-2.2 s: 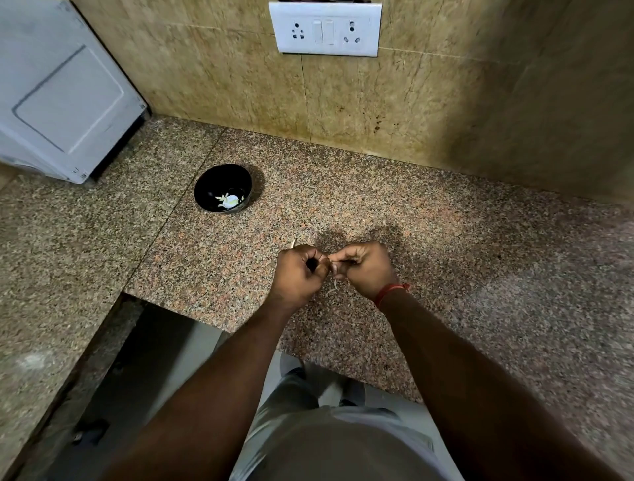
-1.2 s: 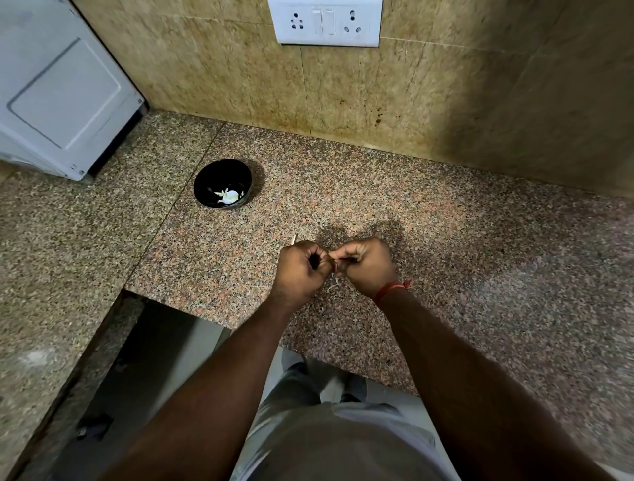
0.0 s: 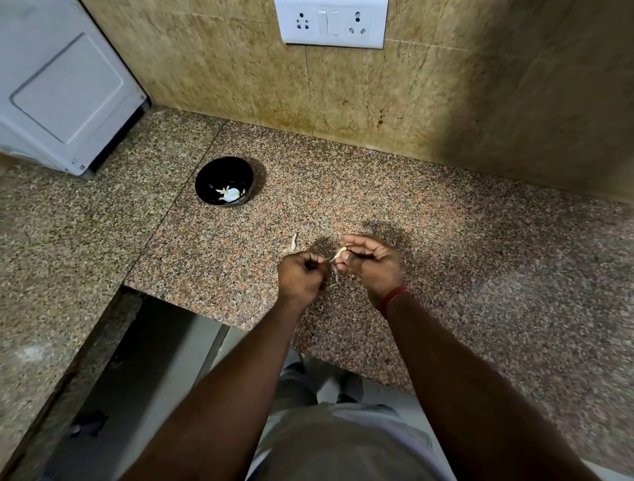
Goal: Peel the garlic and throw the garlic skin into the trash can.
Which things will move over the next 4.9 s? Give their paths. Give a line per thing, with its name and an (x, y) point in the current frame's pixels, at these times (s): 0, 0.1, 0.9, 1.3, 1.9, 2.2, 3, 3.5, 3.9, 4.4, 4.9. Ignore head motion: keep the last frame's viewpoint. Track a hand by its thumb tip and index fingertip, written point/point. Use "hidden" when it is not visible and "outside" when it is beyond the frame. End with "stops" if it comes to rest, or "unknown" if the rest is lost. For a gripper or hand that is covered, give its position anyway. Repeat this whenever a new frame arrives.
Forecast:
small garlic clove: (341, 251) (339, 256) (335, 263) (332, 261) (335, 260) (335, 257) (343, 248) (342, 265) (339, 272) (363, 259) (366, 248)
papery garlic skin: hidden hidden hidden hidden hidden hidden (331, 249) (328, 265) (326, 277) stops
left hand: (325, 266)/(325, 268) (327, 268)/(328, 267) (324, 267)/(326, 270) (322, 265)/(324, 269) (324, 263)/(325, 267) (327, 263)/(327, 265) (323, 259)/(325, 262) (322, 273)/(327, 277) (335, 276)/(336, 275) (316, 288)/(318, 290) (325, 287)/(323, 285)
right hand: (344, 261)/(343, 246) (343, 264)/(341, 251) (340, 267)/(338, 261) (340, 264)/(337, 260) (341, 264)/(339, 258) (342, 262)/(339, 253) (347, 253)/(344, 245) (348, 272)/(344, 263) (344, 277)/(343, 272) (369, 269)/(366, 259) (338, 293)/(335, 276)

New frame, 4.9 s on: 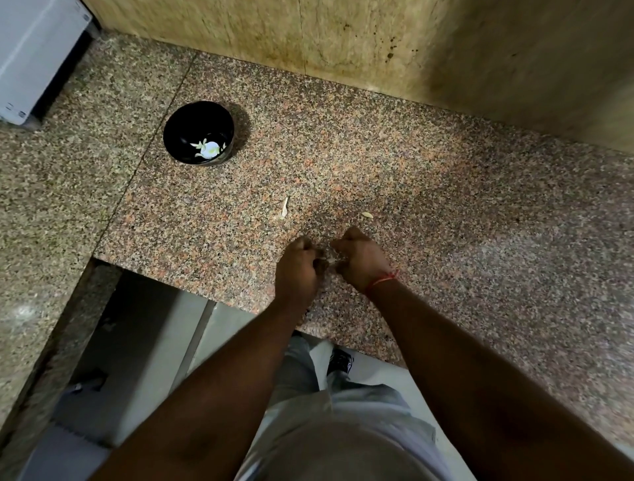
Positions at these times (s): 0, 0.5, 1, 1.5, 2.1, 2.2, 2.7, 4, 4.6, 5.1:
papery garlic skin: (331, 262) (331, 262) (331, 262) (331, 262) (331, 262) (331, 262) (296, 287) outside outside outside
left hand: (321, 260)/(319, 257) (310, 265)/(309, 264) (302, 269)/(299, 273) (301, 269)/(299, 272) (293, 279)/(289, 278) (292, 278)/(289, 278) (295, 277)/(290, 276) (150, 425)/(155, 430) outside outside
right hand: (335, 267)/(332, 247) (334, 263)/(332, 254) (315, 261)/(328, 259) (311, 259)/(326, 258) (336, 262)/(331, 260) (339, 260)/(333, 257) (340, 268)/(336, 266) (172, 399)/(168, 409) outside (146, 480)/outside

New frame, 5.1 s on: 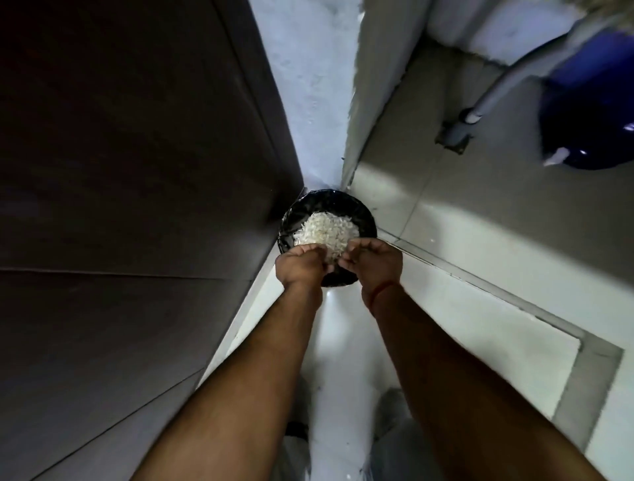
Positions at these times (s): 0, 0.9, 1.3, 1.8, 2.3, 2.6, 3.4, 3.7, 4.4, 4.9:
left hand: (326, 254)/(325, 252) (314, 232)/(328, 232) (321, 236)/(331, 232) (421, 295)/(391, 263) unknown
right hand: (346, 256)/(347, 250) (318, 251)/(312, 234) (329, 268)/(324, 244) (457, 333)/(452, 259) unknown

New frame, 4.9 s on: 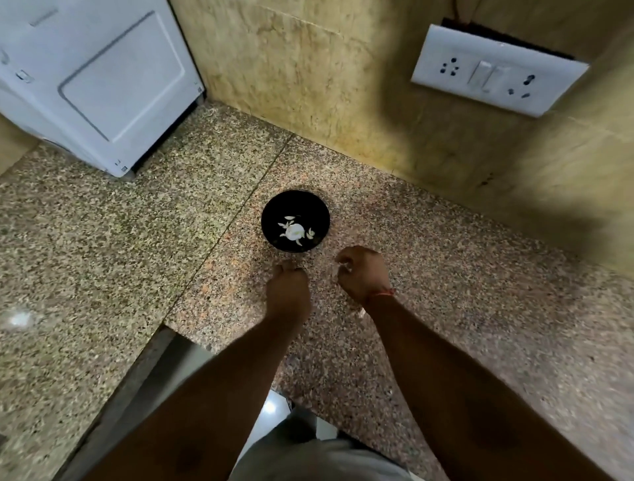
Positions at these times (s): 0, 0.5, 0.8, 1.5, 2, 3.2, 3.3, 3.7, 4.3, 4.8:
unpeeled garlic clove with long tip: (362, 312) (360, 315) (343, 310) (331, 297) (331, 289) (328, 286) (328, 286) (325, 293) (314, 305) (313, 297)
left hand: (298, 301)/(296, 283) (351, 322)/(353, 317) (338, 322)/(339, 322) (326, 308)/(328, 302) (325, 305)/(330, 297) (329, 306)/(324, 295) (333, 309)/(325, 298) (327, 305)/(316, 310) (298, 314)/(296, 310) (319, 343)/(317, 339)
right hand: (343, 270)/(337, 261) (361, 319)/(357, 316) (352, 319)/(347, 313) (334, 302)/(334, 298) (334, 301)/(334, 289) (334, 293)/(331, 291) (334, 294)/(330, 294) (326, 299)/(326, 301) (321, 306)/(321, 305) (330, 342)/(320, 332)

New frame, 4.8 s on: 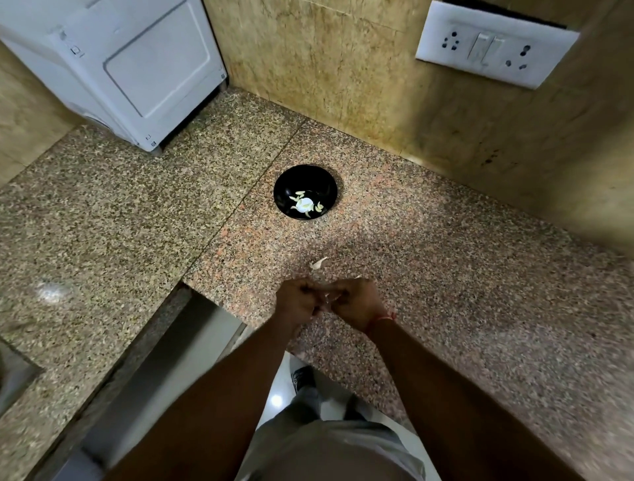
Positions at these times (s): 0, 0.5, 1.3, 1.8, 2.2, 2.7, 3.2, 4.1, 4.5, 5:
small garlic clove: hidden hidden hidden hidden (346, 333) (348, 322) (346, 311) (339, 307) (342, 311) (350, 310)
left hand: (321, 303)/(320, 298) (333, 329)/(333, 327) (344, 335)/(335, 340) (341, 335)/(328, 342) (343, 335)/(338, 336) (340, 323)/(341, 328) (332, 312)/(336, 320) (327, 313)/(332, 316) (334, 315)/(336, 315) (339, 310)/(344, 320)
right hand: (331, 301)/(323, 292) (356, 332)/(351, 332) (358, 338)/(354, 338) (352, 338)/(353, 338) (353, 334)/(353, 340) (356, 326)/(352, 325) (361, 313)/(354, 319) (366, 308)/(358, 309) (372, 313)/(364, 310) (361, 310)/(356, 309)

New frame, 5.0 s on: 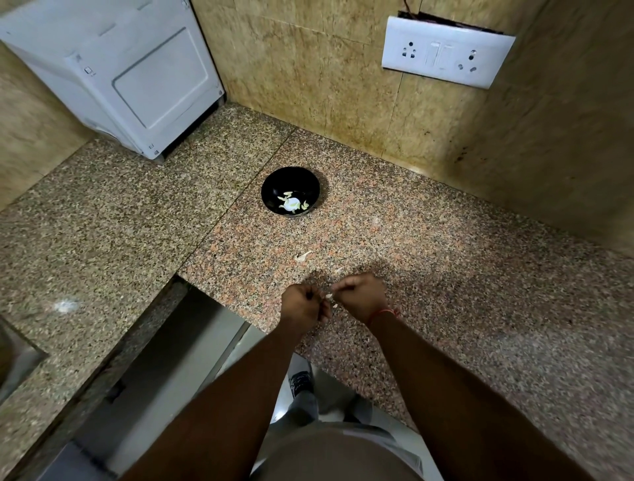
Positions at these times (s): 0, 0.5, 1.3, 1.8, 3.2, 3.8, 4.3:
small garlic clove: (329, 296) (329, 296) (329, 293) (330, 291) (335, 289) (346, 286) (353, 278)
right hand: (338, 295)/(333, 293) (338, 297)/(335, 294) (336, 296)/(332, 296) (338, 294)/(335, 292) (342, 295)/(341, 291) (351, 293)/(350, 288) (358, 282)/(355, 276)

